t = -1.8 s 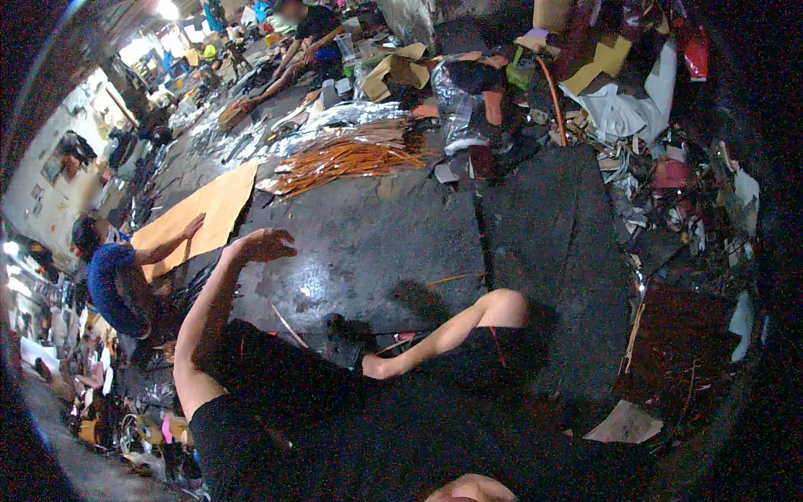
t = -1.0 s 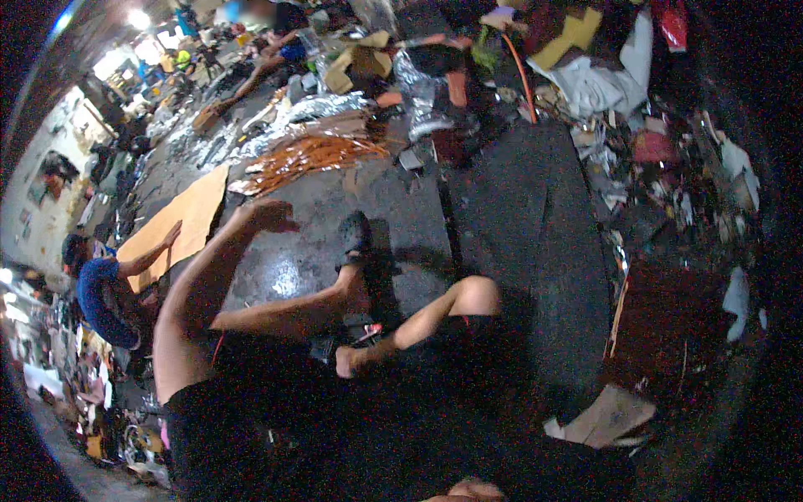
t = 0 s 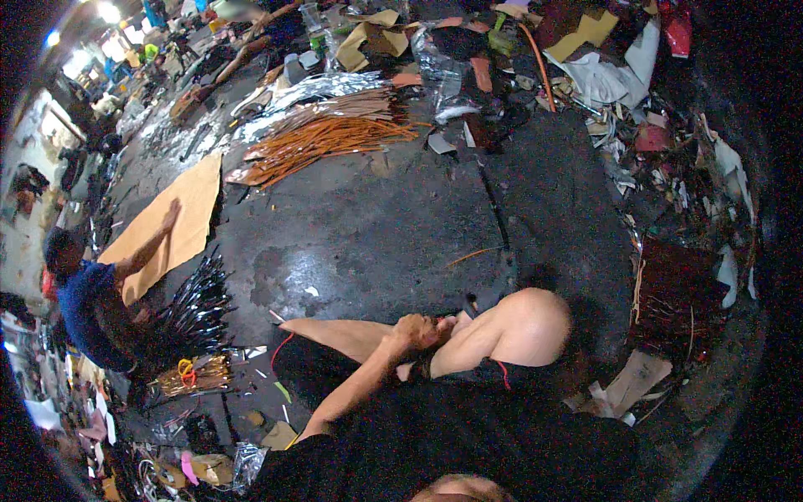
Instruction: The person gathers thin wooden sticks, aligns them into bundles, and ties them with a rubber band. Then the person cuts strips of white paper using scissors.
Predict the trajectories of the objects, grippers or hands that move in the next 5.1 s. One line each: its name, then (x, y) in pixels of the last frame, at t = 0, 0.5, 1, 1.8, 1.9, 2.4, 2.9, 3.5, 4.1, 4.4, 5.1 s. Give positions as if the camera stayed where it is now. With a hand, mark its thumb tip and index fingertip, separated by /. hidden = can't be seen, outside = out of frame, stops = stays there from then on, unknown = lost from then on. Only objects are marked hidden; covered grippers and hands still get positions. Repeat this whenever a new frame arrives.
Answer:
yellow and blue tin can: hidden (278, 483) (278, 483) (305, 487) (276, 466) (260, 216) (365, 186) (369, 184) (356, 186) stops
bundle of white strips: (631, 383) (631, 383) (631, 383) (631, 383) (631, 383) (631, 383) (631, 383) (631, 383) (615, 375) (616, 376) (665, 317)
white binding strip: hidden hidden hidden hidden hidden hidden (632, 361) (632, 361) (611, 376) (606, 378) (644, 336)
left hand: (449, 326)/(436, 324) (426, 308)/(424, 300) (203, 369)/(196, 364) outside outside/(217, 497) (162, 250)/(160, 227) (302, 189)/(297, 179) (394, 231)/(391, 219) (402, 233)/(398, 225) (385, 228)/(382, 221) (271, 226)/(271, 224)
right hand: (488, 323)/(480, 321) (524, 275)/(518, 275) (496, 214)/(490, 199) (345, 454)/(325, 437) (334, 438)/(301, 414) (355, 213)/(378, 154) (380, 152)/(377, 132) (628, 321)/(632, 330) (624, 364)/(638, 374) (619, 366)/(638, 375) (671, 319)/(689, 310)

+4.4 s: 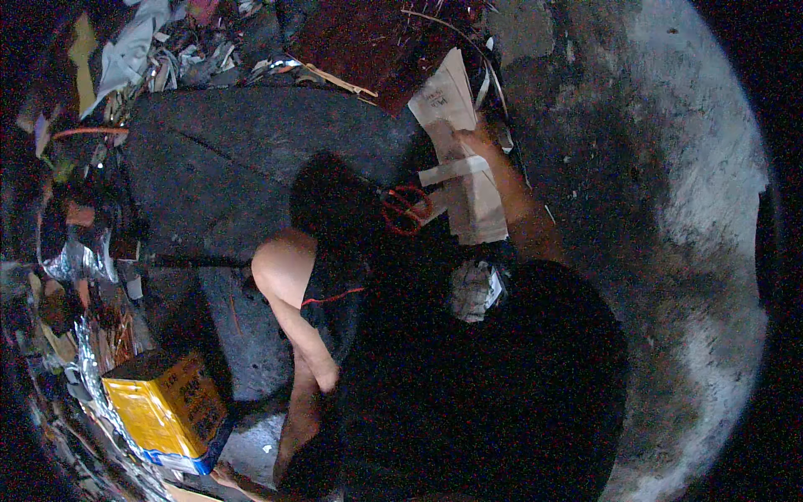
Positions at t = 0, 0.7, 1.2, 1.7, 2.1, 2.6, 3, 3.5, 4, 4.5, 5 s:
bundle of white strips: (460, 148) (381, 132) (227, 174) (225, 189) (227, 182) stops
orange-handled scissors: (403, 207) (403, 207) (403, 207) (403, 207) (403, 207) (403, 207) (403, 207) (341, 247) (245, 313) (277, 395) (292, 405)
long white paper strip: hidden hidden hidden hidden hidden (177, 278) (189, 386) (129, 478) (173, 439) stops
white binding strip: (454, 169) (311, 284) (222, 207) (228, 217) (197, 263) stops
left hand: (206, 399)/(202, 393) (213, 473)/(212, 468) outside (245, 465)/(235, 456) (253, 419)/(249, 408) (213, 389)/(230, 369) (141, 382)/(143, 355) (113, 488)/(107, 462) (220, 447)/(220, 431) (214, 442)/(214, 432) (224, 444)/(229, 435)
right hand: (452, 132)/(477, 108) (409, 96)/(420, 41) (239, 182)/(229, 158) (250, 188)/(244, 183) (288, 184)/(292, 169) (177, 288)/(172, 260) (343, 287)/(349, 276) (405, 226)/(408, 215) (222, 356)/(229, 337) (281, 418)/(287, 409) (311, 421)/(284, 415)

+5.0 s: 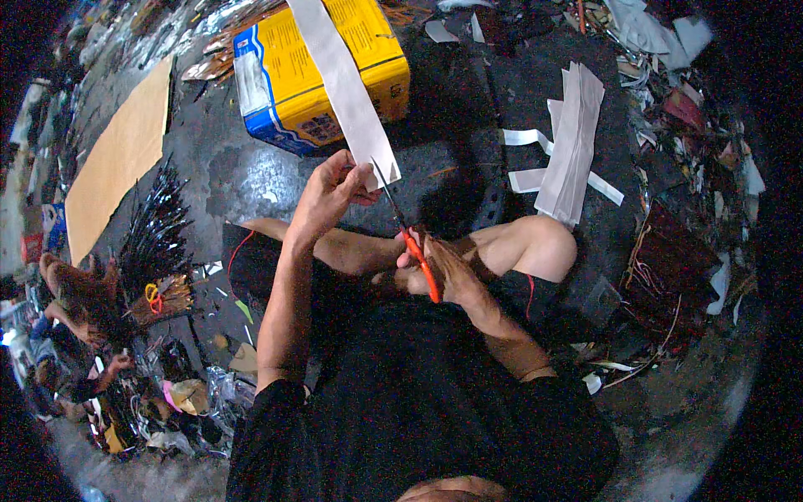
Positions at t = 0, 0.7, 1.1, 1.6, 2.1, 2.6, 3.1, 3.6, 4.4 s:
orange-handled scissors: (412, 242) (414, 242) (413, 237) (415, 241) (413, 241) (414, 240) (414, 235) (413, 228) (419, 223)
long white paper strip: (345, 90) (347, 100) (349, 105) (350, 119) (352, 128) (359, 136) (362, 147) (367, 155) (383, 174)
left hand: (368, 164)/(371, 168) (374, 173)/(379, 170) (375, 178)/(382, 177) (378, 184)/(384, 181) (368, 173)/(375, 168) (368, 167)/(375, 162) (365, 166)/(372, 161) (372, 168)/(379, 166) (375, 153)/(382, 148)
right hand: (412, 271)/(406, 237) (412, 270)/(408, 255) (397, 271)/(405, 250) (406, 262)/(409, 262) (413, 246)/(408, 253) (410, 262)/(414, 252) (406, 254)/(406, 247) (410, 248)/(408, 242) (410, 241)/(407, 242)

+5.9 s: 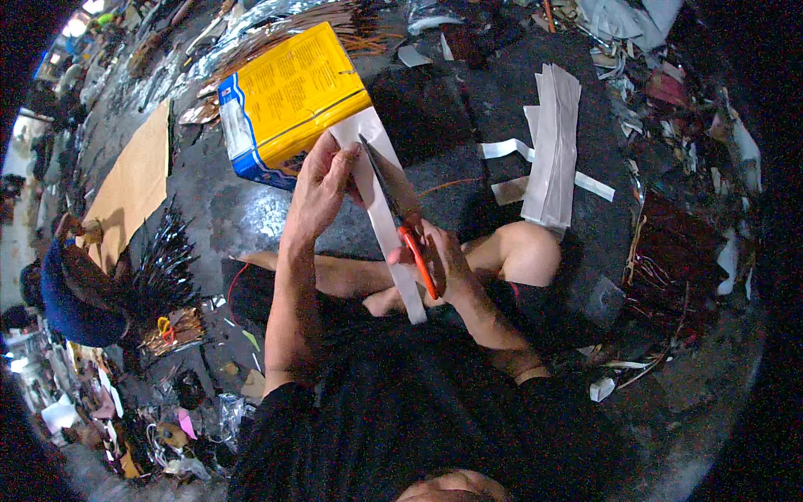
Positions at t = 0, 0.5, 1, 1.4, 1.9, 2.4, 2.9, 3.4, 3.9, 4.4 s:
orange-handled scissors: (405, 228) (410, 222) (526, 158) (576, 86) (563, 211) (594, 174) (506, 214) (507, 152) (466, 73) (474, 64)
long white paper strip: (376, 207) (390, 220) (471, 156) (455, 95) (459, 113) stops
narrow white paper strip: hidden hidden (505, 106) (558, 115) hidden hidden hidden hidden hidden hidden
wide white paper strip: hidden hidden hidden hidden hidden (574, 135) (474, 65) (285, 94) (288, 122) (298, 119)
left hand: (355, 147)/(363, 141) (381, 150)/(384, 139) (475, 200)/(463, 154) (455, 145)/(446, 133) (443, 192)/(444, 185) (477, 174)/(483, 175) outside (275, 134)/(281, 122) (302, 166)/(303, 157) (303, 169)/(304, 158)
right hand: (408, 252)/(401, 233) (391, 278)/(402, 235) (487, 157)/(485, 139) (562, 77)/(565, 85) (562, 208)/(575, 206) (590, 160)/(597, 156) (488, 209)/(482, 208) (488, 141)/(490, 146) (467, 64)/(466, 68) (461, 55)/(472, 59)

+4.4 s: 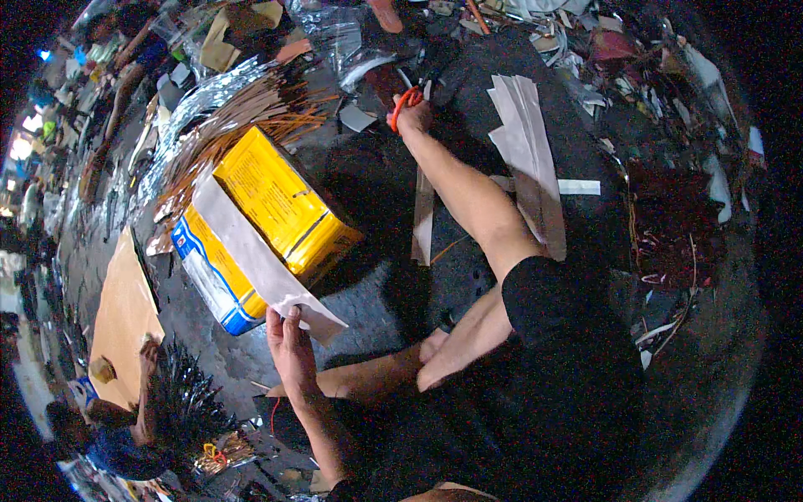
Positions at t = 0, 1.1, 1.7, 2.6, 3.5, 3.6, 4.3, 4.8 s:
orange-handled scissors: (405, 104) (422, 345) (423, 346) (420, 364) (429, 368) (428, 369) (424, 360) (427, 366)
wide white paper strip: (261, 261) (269, 275) (270, 280) (290, 294) (315, 311) (314, 312) (327, 312) (336, 318)
left hand: (291, 314)/(285, 299) (324, 326)/(332, 327) (335, 338)/(342, 327) (363, 337)/(352, 325) (362, 339)/(366, 334) (362, 340)/(365, 336) (372, 345)/(374, 339) (371, 341)/(372, 339)
right hand: (390, 100)/(402, 100) (430, 353)/(409, 348) (428, 359)/(410, 347) (424, 380)/(417, 367) (430, 388)/(425, 374) (430, 389)/(426, 375) (417, 386)/(415, 365) (421, 398)/(419, 371)

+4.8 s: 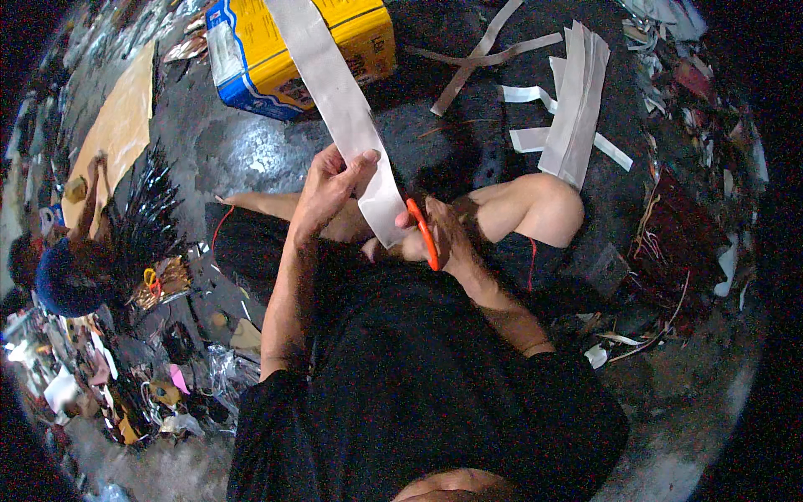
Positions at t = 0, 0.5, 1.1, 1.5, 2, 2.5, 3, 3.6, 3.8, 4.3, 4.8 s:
orange-handled scissors: (415, 212) (412, 211) (411, 209) (412, 205) (406, 205) (413, 199) (414, 194) (413, 194) (418, 195) (418, 189) (422, 188)
wide white paper strip: (345, 115) (350, 121) (354, 131) (358, 129) (360, 137) (357, 133) (356, 126) (364, 136) (372, 139) (379, 148) (388, 160)
left hand: (370, 153)/(371, 157) (370, 151)/(373, 148) (367, 150)/(370, 142) (366, 141)/(370, 135) (365, 130)/(368, 127) (352, 115)/(357, 108) (356, 120)/(355, 107) (373, 130)/(375, 133) (381, 137)/(383, 142) (390, 151)/(396, 147) (396, 165)/(401, 154)
right hand: (392, 244)/(402, 216) (397, 231)/(398, 209) (404, 231)/(404, 207) (410, 227)/(411, 205) (401, 229)/(400, 212) (413, 216)/(406, 197) (412, 220)/(407, 201) (406, 220)/(401, 199) (418, 208)/(408, 194) (402, 203)/(411, 181) (413, 201)/(409, 179)

